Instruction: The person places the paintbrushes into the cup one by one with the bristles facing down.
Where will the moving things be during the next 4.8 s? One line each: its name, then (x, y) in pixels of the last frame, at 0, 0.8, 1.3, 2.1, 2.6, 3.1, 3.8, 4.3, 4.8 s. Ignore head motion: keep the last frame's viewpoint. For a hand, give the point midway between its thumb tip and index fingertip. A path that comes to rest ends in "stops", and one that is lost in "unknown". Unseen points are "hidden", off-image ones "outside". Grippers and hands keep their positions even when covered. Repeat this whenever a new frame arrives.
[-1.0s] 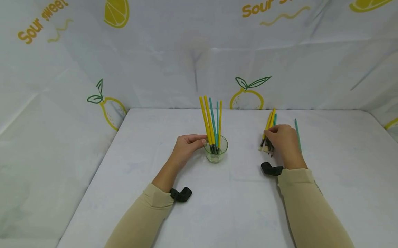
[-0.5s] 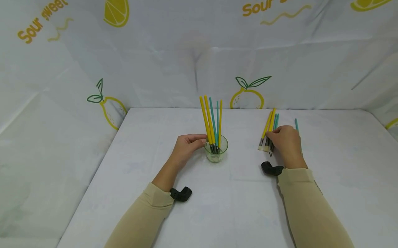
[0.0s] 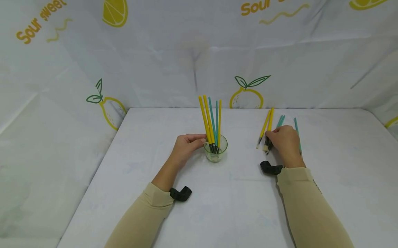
thick yellow paintbrush: (269, 129) (270, 129) (268, 112) (256, 103) (238, 110) (228, 120) (223, 125) stops
right hand: (275, 136) (274, 138) (273, 123) (254, 113) (238, 119) (230, 128) (226, 133) stops

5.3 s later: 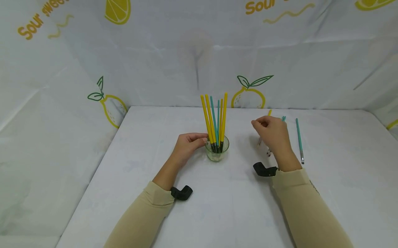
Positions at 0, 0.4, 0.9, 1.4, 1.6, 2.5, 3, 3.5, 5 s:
teal flat paintbrush with silver ferrule: (300, 141) (300, 140) (300, 140) (298, 139) (298, 134) (284, 108) (249, 111) (233, 124) (226, 128)
right hand: (259, 123) (292, 126) (307, 140) (308, 141) (307, 136) (287, 113) (250, 120) (237, 128) (237, 130)

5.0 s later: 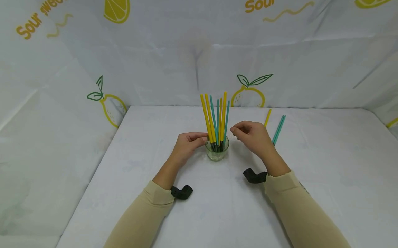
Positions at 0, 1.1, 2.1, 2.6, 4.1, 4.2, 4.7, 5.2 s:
slim yellow paintbrush: (265, 125) (264, 128) (262, 124) (259, 117) (235, 117) (235, 118) (231, 124) (228, 126)
right hand: (237, 130) (268, 137) (267, 134) (264, 124) (236, 124) (235, 125) (234, 133) (232, 138)

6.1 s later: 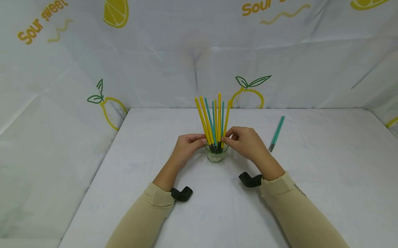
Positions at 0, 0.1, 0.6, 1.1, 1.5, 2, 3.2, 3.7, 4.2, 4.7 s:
teal paintbrush with dark ferrule: (277, 136) (277, 136) (277, 136) (277, 136) (277, 136) (280, 136) (282, 137) (282, 134) (283, 118) (275, 108)
right hand: (229, 140) (229, 140) (239, 132) (279, 121) (285, 131) (284, 139) (285, 140) (285, 135) (280, 120) (269, 113)

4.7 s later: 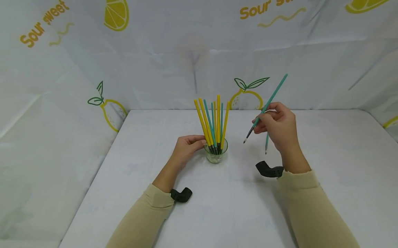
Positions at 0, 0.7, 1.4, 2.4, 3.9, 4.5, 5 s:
teal paintbrush with dark ferrule: (266, 108) (241, 116) (229, 128) (227, 130) stops
right hand: (267, 114) (242, 121) (233, 131) (232, 136) (230, 135) (254, 123) (276, 126)

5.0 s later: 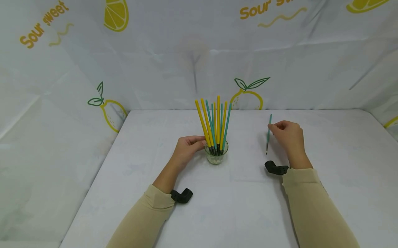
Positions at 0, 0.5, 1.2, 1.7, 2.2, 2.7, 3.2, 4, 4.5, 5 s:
thin teal paintbrush: (269, 134) (269, 134) (267, 135) (267, 126) (267, 118) (260, 114) (249, 112) (221, 131) (214, 131) (215, 131)
right hand: (276, 126) (274, 136) (275, 139) (274, 130) (272, 122) (263, 118) (251, 118) (226, 137) (223, 140) (223, 142)

